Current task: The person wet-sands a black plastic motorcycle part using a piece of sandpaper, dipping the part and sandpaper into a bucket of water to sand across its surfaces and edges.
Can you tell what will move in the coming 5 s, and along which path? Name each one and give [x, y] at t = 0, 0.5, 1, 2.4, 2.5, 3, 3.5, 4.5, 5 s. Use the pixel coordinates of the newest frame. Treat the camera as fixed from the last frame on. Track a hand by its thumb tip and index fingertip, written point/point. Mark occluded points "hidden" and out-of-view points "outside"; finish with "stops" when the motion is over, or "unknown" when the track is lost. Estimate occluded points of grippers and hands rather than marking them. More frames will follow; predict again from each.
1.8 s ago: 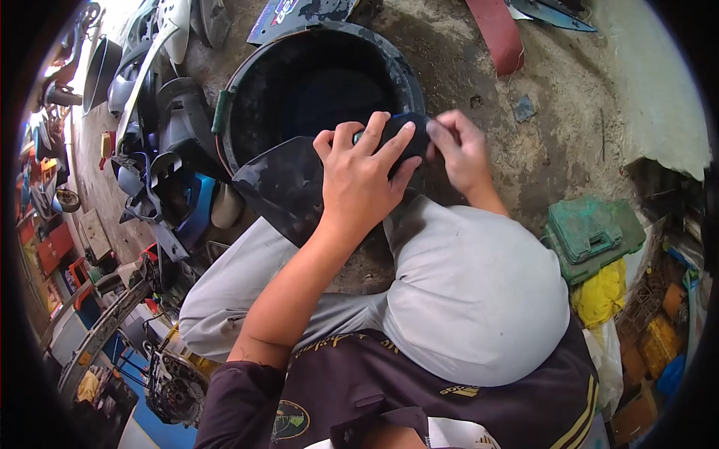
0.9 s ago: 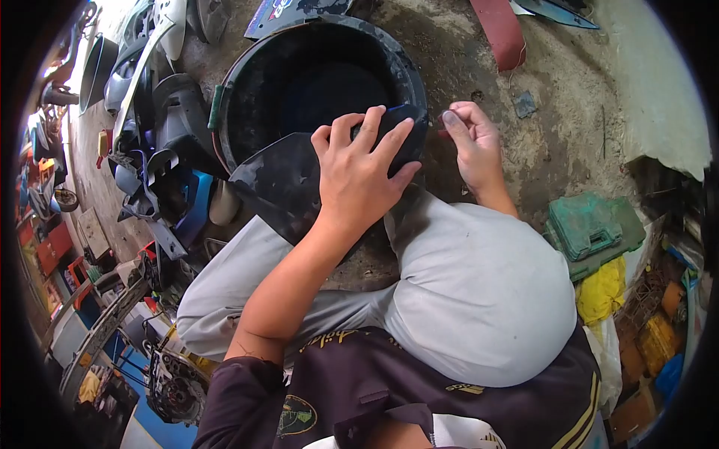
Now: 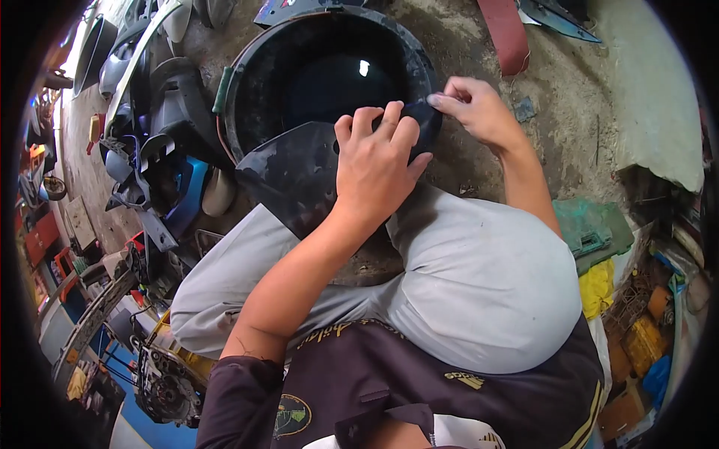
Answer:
black plastic motorcycle panel: [316, 174] [317, 177] [318, 177] [316, 180] [316, 182] [274, 291] [197, 149] [245, 132] [239, 127]
small piece of reddish sandpaper: [431, 98] [421, 97] [420, 96] [439, 104] [457, 105] hidden hidden hidden hidden
left hand: [419, 158]/[407, 142] [419, 159]/[408, 145] [419, 162]/[408, 147] [421, 157]/[408, 139] [424, 157]/[410, 136] [415, 225]/[379, 241] [354, 95]/[333, 52] [313, 111]/[311, 102] [314, 118]/[307, 99]
right hand: [428, 100]/[448, 110] [420, 99]/[440, 108] [417, 98]/[436, 105] [434, 102]/[455, 113] [451, 104]/[469, 117] [477, 98]/[526, 108] [396, 39]/[436, 28] [338, 92]/[332, 90] [336, 93]/[327, 85]

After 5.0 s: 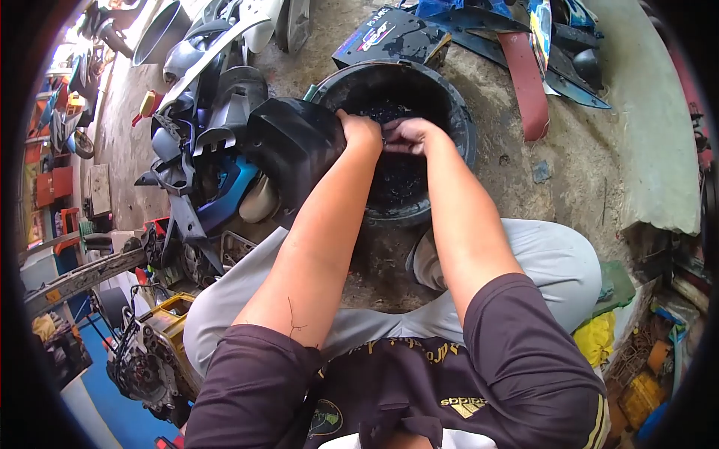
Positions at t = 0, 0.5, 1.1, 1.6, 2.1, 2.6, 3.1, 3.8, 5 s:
black plastic motorcycle panel: [301, 144] [304, 144] [288, 150] [287, 174] [261, 234] [314, 242] [306, 244] [310, 240] [403, 197]
small piece of reddish sandpaper: hidden hidden [392, 121] [433, 111] [456, 110] [447, 121] [417, 117] [410, 107] [485, 132]
left hand: [368, 153]/[365, 135] [374, 158]/[369, 135] [372, 149]/[363, 115] [390, 165]/[392, 103] [375, 206]/[353, 136] [363, 196]/[323, 138] [364, 203]/[329, 144] [368, 203]/[329, 148] [466, 176]/[455, 135]
right hand: [389, 136]/[381, 128] [391, 129]/[381, 120] [398, 121]/[386, 112] [434, 109]/[422, 100] [442, 103]/[432, 98] [427, 115]/[422, 111] [418, 124]/[417, 122] [407, 110]/[411, 105] [490, 139]/[488, 130]

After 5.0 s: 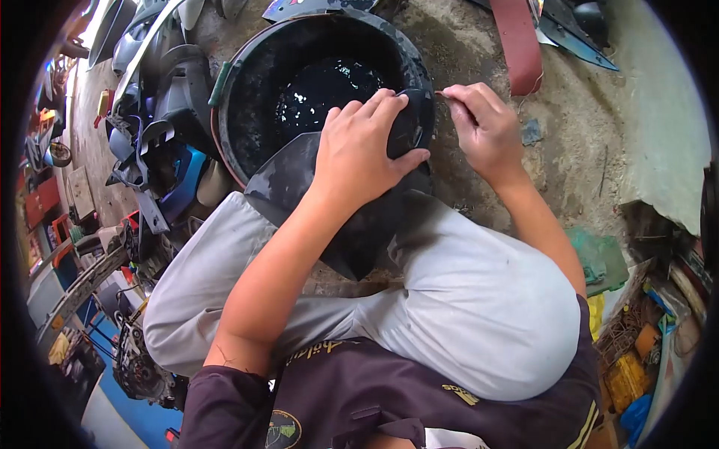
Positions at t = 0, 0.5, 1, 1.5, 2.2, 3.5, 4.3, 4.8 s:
small piece of reddish sandpaper: [445, 94] [422, 117] [424, 114] [427, 105] [429, 104] [403, 120] [416, 103] [412, 131]
left hand: [417, 155]/[401, 100] [411, 153]/[402, 104] [404, 166]/[400, 120] [389, 178]/[397, 131] [393, 178]/[401, 130] unknown
right hand: [452, 103]/[449, 92] [438, 127]/[427, 111] [435, 127]/[423, 112] [437, 115]/[428, 100] [438, 121]/[429, 110] [419, 127]/[409, 119] [430, 115]/[418, 103] [429, 142]/[412, 130]

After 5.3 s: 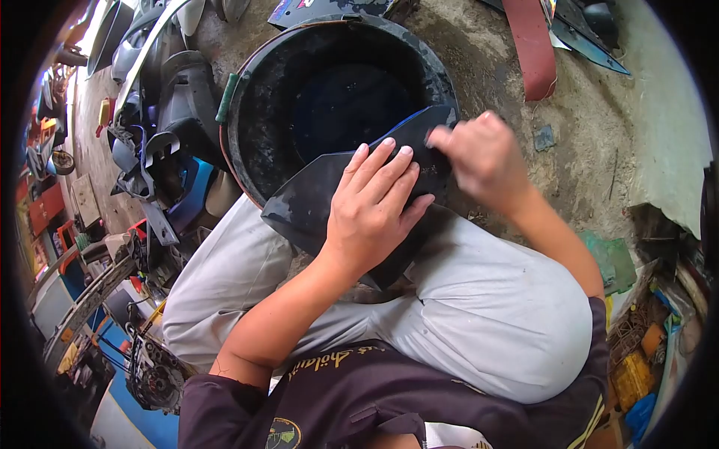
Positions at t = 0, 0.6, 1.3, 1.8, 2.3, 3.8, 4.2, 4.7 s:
black plastic motorcycle panel: [348, 202] [348, 204] [351, 201] [354, 199] [357, 197] [361, 193] [369, 190] [370, 191]
small piece of reddish sandpaper: [431, 138] [429, 137] [441, 134] [444, 111] [436, 110] [416, 127] [445, 112] [455, 105]
right hand: [448, 147]/[435, 137] [451, 137]/[439, 127] [456, 140]/[447, 128] [456, 122]/[448, 111] [451, 122]/[441, 111] [437, 126]/[427, 120] [459, 117]/[450, 110] [463, 105]/[456, 97]

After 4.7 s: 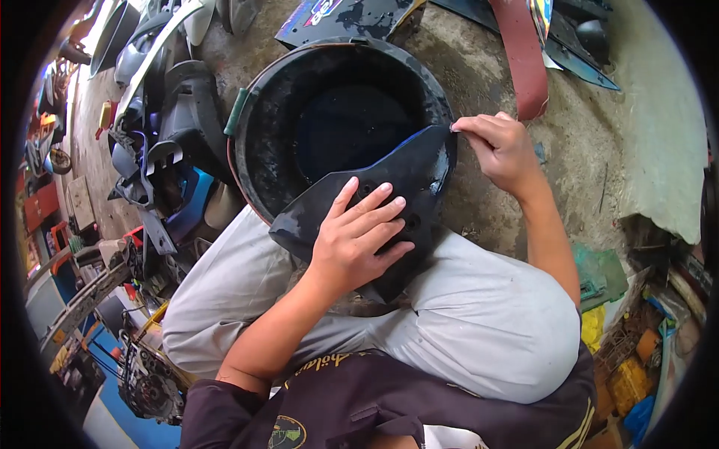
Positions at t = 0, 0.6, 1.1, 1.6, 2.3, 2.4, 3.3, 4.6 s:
small piece of reddish sandpaper: [454, 128] [437, 127] [445, 147] [452, 134] [451, 127] [451, 129] [447, 130] [441, 153]
right hand: [461, 128]/[455, 121] [452, 135]/[444, 126] [457, 155]/[449, 148] [455, 150]/[449, 145] [457, 131]/[452, 124] [459, 135]/[454, 127] [456, 135]/[450, 128] [452, 160]/[444, 151]

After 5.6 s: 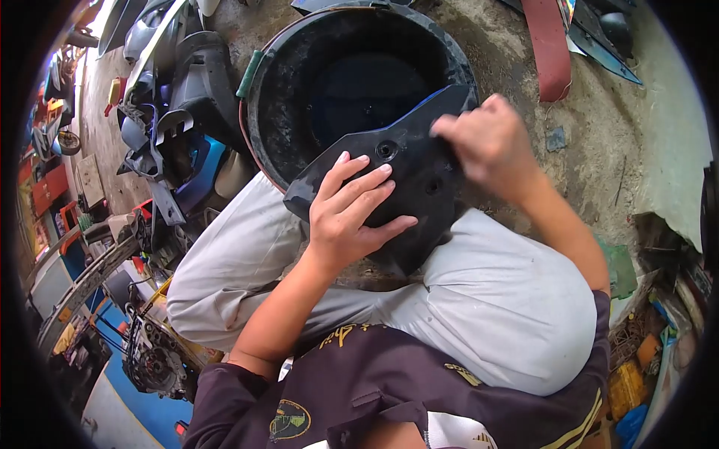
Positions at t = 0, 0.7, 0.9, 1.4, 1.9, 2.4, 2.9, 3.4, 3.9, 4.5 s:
small piece of reddish sandpaper: [435, 129] [421, 156] [417, 159] [406, 149] [416, 170] [433, 174] [445, 161] [454, 167] [431, 157] [457, 99]
right hand: [454, 139]/[441, 127] [443, 162]/[424, 154] [433, 167]/[421, 160] [424, 160]/[412, 155] [433, 180]/[422, 177] [454, 175]/[438, 166] [463, 167]/[447, 157] [469, 171]/[458, 165] [447, 166]/[434, 161] [459, 129]/[448, 119]

